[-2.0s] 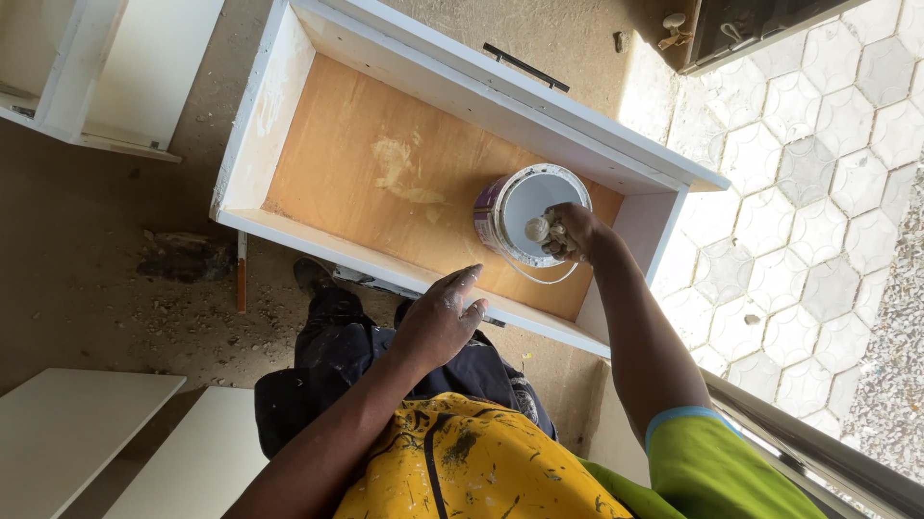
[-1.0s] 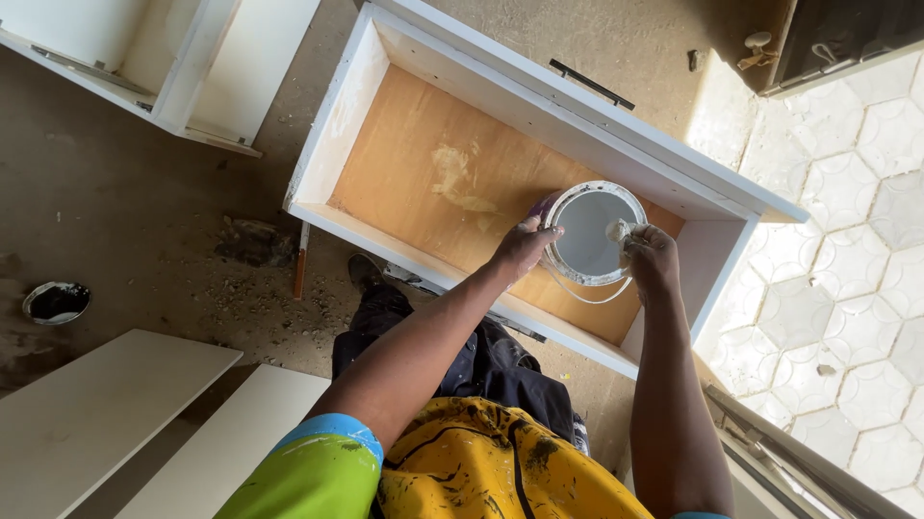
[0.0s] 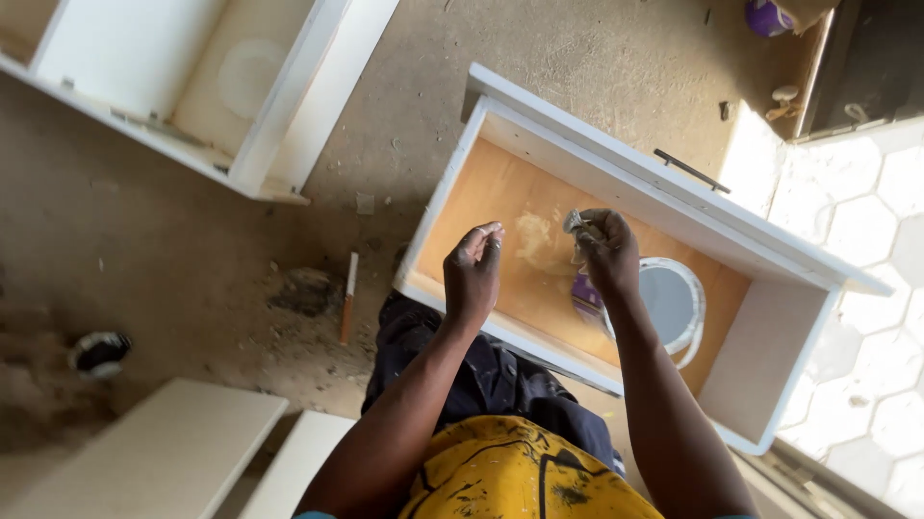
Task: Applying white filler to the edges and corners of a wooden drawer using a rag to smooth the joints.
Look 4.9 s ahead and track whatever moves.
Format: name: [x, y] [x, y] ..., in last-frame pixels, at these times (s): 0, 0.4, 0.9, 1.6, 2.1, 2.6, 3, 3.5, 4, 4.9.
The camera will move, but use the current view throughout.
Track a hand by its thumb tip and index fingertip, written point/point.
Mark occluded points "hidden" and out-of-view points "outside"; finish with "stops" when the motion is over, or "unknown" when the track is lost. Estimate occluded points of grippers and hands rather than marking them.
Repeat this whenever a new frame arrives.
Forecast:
small filler-stained rag: [580, 225] [497, 125] [508, 112] [483, 126] [573, 158] [595, 167] [538, 136] [661, 200] [541, 141] [640, 296]
left hand: [497, 237]/[502, 227] [433, 110]/[435, 109] [449, 111]/[456, 127] [420, 91]/[454, 129] [439, 83]/[445, 118] [455, 95]/[443, 110] [477, 97]/[465, 96] [498, 134]/[495, 130] [500, 129]/[500, 125] [625, 292]/[610, 278]
right hand: [583, 235]/[582, 221] [495, 135]/[493, 119] [503, 125]/[502, 118] [479, 137]/[473, 138] [572, 166]/[570, 159] [590, 186]/[583, 173] [534, 142]/[530, 134] [663, 211]/[652, 202] [531, 163]/[522, 148] [639, 303]/[636, 299]

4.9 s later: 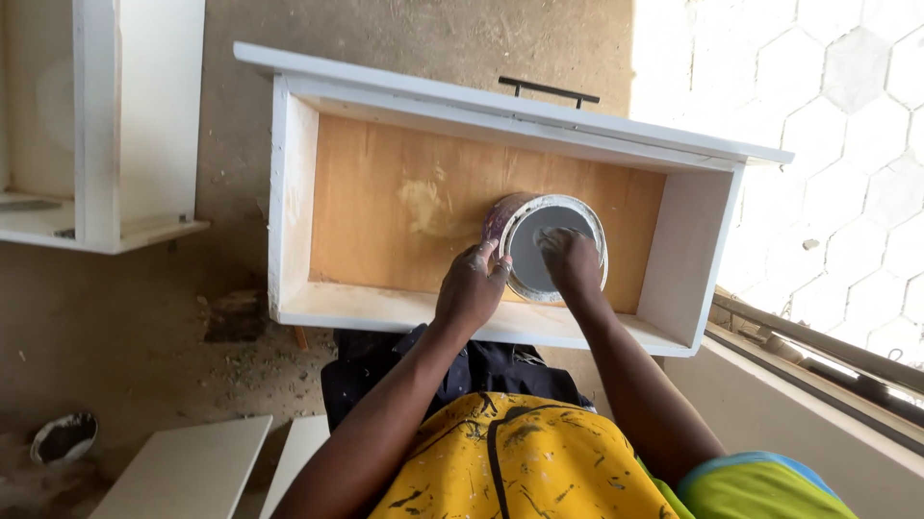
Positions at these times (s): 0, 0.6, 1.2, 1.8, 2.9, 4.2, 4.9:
purple paint can: [544, 245] [544, 245] [543, 247] [545, 245] [450, 239] stops
small filler-stained rag: [546, 239] [542, 232] [542, 273] [557, 264] [556, 167] [641, 159] [700, 169]
left hand: [507, 257]/[495, 242] [481, 271]/[471, 257] [508, 302]/[510, 281] [520, 300]/[510, 283] [415, 217]/[414, 182] [467, 221]/[471, 200] [555, 232]/[561, 215]
right hand: [546, 247]/[543, 243] [547, 226]/[535, 236] [538, 256]/[533, 265] [562, 248]/[553, 259] [560, 163]/[561, 163] [641, 175]/[631, 162] [699, 179]/[692, 172]

